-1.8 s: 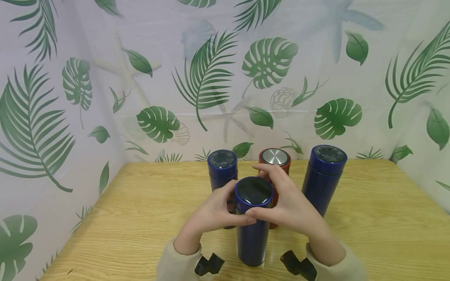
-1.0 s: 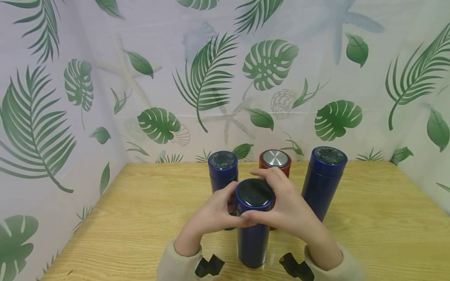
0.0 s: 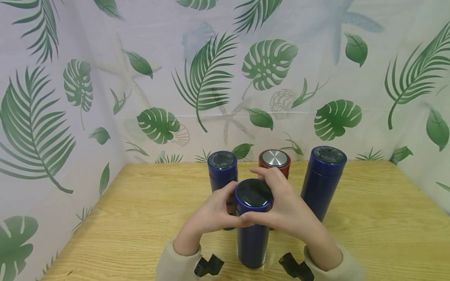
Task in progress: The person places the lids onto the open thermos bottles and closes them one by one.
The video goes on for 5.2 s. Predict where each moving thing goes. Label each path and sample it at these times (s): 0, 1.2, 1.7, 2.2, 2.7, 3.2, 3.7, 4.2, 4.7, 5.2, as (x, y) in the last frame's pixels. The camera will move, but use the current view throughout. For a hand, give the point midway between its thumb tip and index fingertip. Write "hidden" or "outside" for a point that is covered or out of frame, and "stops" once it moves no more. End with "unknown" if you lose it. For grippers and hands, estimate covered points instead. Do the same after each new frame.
blue thermos lid with glossy black top: (254, 195) (254, 196) (253, 196) (254, 196) (255, 197) (257, 197) (258, 197) (257, 197) (243, 196) (206, 187)
blue thermos bottle: (252, 238) (252, 238) (252, 239) (252, 239) (253, 240) (254, 240) (254, 240) (256, 240) (243, 236) (213, 225)
left hand: (257, 198) (256, 199) (257, 199) (257, 199) (258, 199) (259, 202) (259, 202) (260, 201) (248, 200) (218, 190)

